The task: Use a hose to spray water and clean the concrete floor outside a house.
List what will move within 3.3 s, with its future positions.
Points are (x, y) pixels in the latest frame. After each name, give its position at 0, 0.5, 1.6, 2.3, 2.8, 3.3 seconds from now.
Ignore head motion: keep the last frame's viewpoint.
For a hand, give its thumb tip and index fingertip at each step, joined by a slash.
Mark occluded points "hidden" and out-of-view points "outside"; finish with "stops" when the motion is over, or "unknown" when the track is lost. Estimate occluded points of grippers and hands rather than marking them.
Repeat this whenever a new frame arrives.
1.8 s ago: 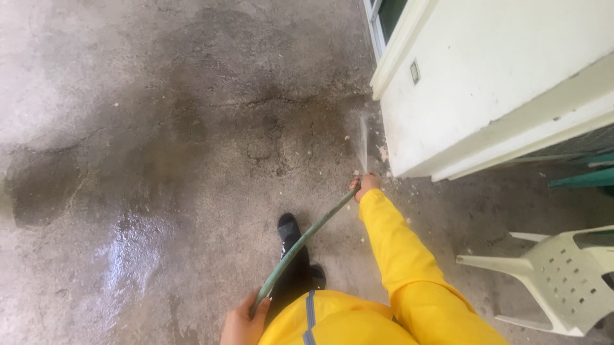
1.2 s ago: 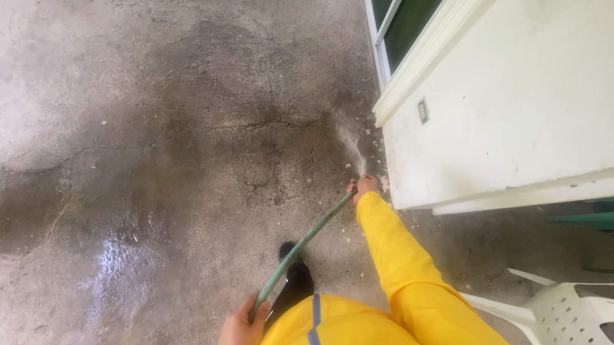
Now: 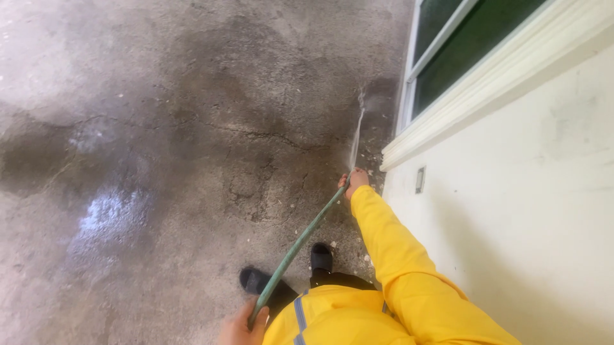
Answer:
green garden hose: (297, 245) (253, 283) outside outside outside outside
left hand: (264, 312)/(257, 299) outside outside outside outside outside
right hand: (351, 171)/(353, 169) (283, 191)/(284, 187) (123, 298)/(120, 288) outside unknown

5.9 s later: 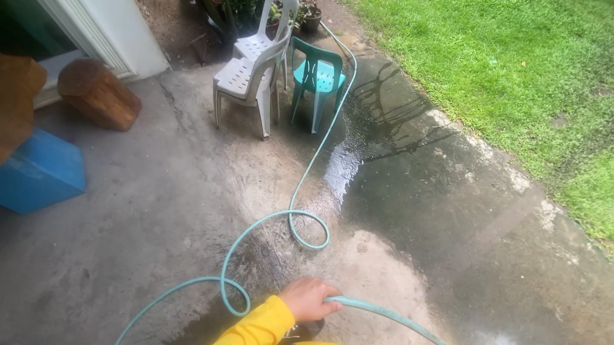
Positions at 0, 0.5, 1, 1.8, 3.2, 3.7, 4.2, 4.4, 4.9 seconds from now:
green garden hose: (374, 309) (376, 302) (377, 301) (347, 302) outside outside outside outside outside
left hand: (339, 309)/(338, 302) (353, 304)/(352, 295) (334, 302)/(336, 292) (285, 310)/(289, 295) (343, 330)/(348, 319) (340, 332)/(349, 326) outside outside outside

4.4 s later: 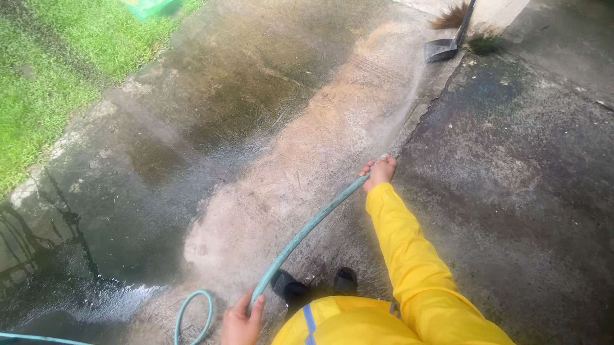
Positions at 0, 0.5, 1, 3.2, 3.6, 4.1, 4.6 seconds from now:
green garden hose: (305, 231) (305, 224) (295, 222) (281, 228) (269, 232) (270, 244) (263, 239)
left hand: (262, 299)/(256, 287) (261, 290)/(255, 279) (253, 291)/(247, 281) (249, 300)/(242, 290) (237, 308)/(231, 298) (239, 312)/(232, 303) unknown
right hand: (383, 158)/(382, 154) (385, 154)/(385, 150) (370, 153)/(372, 147) (348, 143)/(349, 138) (328, 147)/(328, 144) (327, 164)/(326, 162) (318, 156)/(320, 152)

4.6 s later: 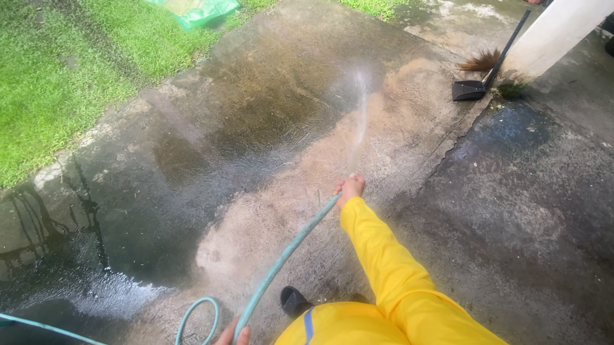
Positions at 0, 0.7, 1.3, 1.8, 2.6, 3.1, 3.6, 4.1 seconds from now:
green garden hose: (286, 254) (301, 262) (314, 250) (324, 255) (390, 244) (395, 210) (414, 171) (494, 150)
right hand: (351, 178)/(353, 175) (382, 206)/(376, 206) (397, 186)/(396, 184) (410, 203)/(410, 201) (492, 206)/(492, 205) (492, 181)/(491, 179) (522, 155)/(520, 155) (585, 169)/(583, 168)

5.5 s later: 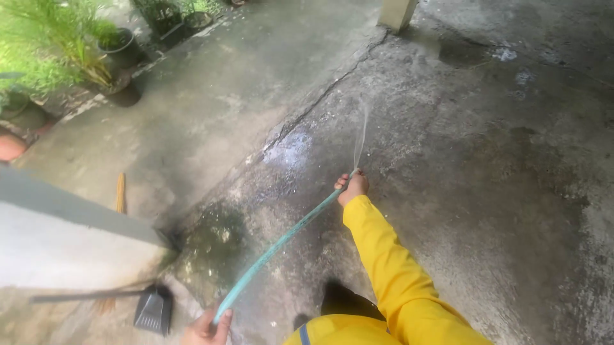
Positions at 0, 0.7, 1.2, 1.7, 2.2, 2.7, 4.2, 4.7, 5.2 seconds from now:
green garden hose: (278, 244) (242, 133) (205, 89) (181, 67) (151, 86) (159, 131) (135, 117) (159, 98) (208, 103)
straw broom with yellow handle: (121, 199) (121, 199) (121, 199) (121, 199) (121, 199) (121, 199) (36, 48) outside (134, 6)
left hand: (228, 310)/(223, 301) (222, 164)/(223, 174) (159, 85)/(159, 97) (133, 66)/(132, 77) (109, 92)/(110, 101) (103, 124)/(100, 127) (57, 74)/(49, 68) (89, 21)/(103, 25) (142, 35)/(143, 39)
right hand: (356, 170)/(355, 170) (271, 78)/(270, 76) (262, 63)/(255, 66) (244, 40)/(234, 43) (198, 58)/(194, 63) (179, 87)/(178, 89) (168, 71)/(170, 70) (205, 59)/(206, 58) (265, 68)/(260, 72)

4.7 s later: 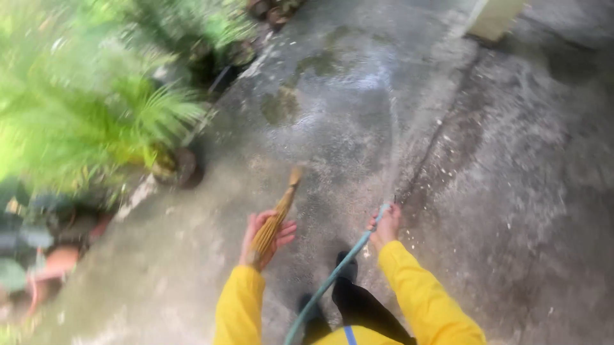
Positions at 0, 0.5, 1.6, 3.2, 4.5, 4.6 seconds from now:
green garden hose: (332, 277) (372, 248) (269, 190) (268, 175) (397, 202) (413, 205)
straw broom with yellow handle: (278, 213) (322, 180) (207, 135) (193, 161) stops
left hand: (255, 215)/(274, 213) (315, 203)/(298, 191) (216, 178)/(204, 175) (253, 229)/(251, 223) (395, 214)/(394, 220) (411, 218)/(407, 224)
right hand: (387, 208)/(387, 205) (457, 200)/(447, 203) (286, 152)/(286, 151) (283, 140)/(282, 139) (409, 176)/(409, 175) (425, 182)/(426, 180)

